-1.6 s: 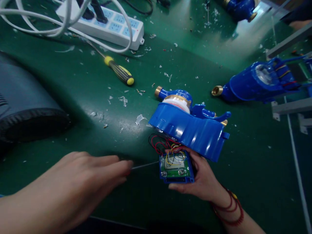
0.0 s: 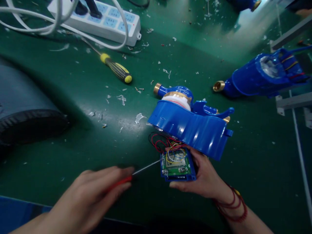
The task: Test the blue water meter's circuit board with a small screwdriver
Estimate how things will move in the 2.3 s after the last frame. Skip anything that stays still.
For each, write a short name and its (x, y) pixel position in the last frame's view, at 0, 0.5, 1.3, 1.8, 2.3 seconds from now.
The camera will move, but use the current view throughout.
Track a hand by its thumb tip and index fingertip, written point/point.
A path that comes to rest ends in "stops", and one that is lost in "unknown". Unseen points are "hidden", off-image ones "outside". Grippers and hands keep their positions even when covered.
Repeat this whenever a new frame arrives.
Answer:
red-handled screwdriver: (127, 178) (133, 187) (126, 165) (128, 169) (130, 174)
left hand: (124, 187)/(133, 171) (132, 199)/(139, 182) (125, 171)/(136, 164) (127, 179)/(137, 170) (128, 182)/(136, 169)
right hand: (172, 190)/(174, 147) (171, 187)/(174, 149) (172, 188)/(173, 145) (174, 185)/(177, 145) (174, 184)/(177, 144)

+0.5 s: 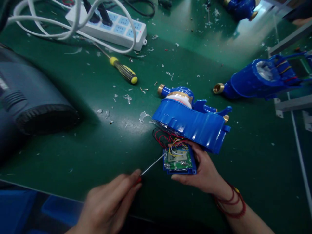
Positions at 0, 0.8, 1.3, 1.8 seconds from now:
red-handled screwdriver: (136, 179) (131, 158) (132, 163) (134, 167)
left hand: (136, 191)/(142, 175) (130, 163)/(140, 157) (132, 172)/(140, 164) (132, 174)/(140, 163)

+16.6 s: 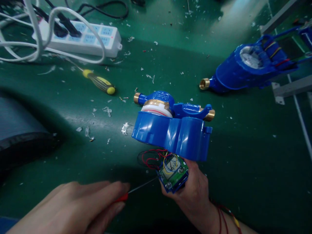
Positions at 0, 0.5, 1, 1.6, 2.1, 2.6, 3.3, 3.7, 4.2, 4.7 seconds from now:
blue-cased circuit board with LCD: (173, 172) (173, 172) (174, 170) (168, 199) (162, 188) (161, 186) (159, 189) (160, 188) stops
right hand: (169, 176)/(179, 162) (168, 176)/(180, 155) (167, 176)/(180, 153) outside/(174, 166) (156, 203)/(179, 170) (158, 200)/(176, 178) (158, 200)/(179, 177) (157, 200)/(180, 175) (157, 199)/(179, 167) (157, 201)/(179, 172)

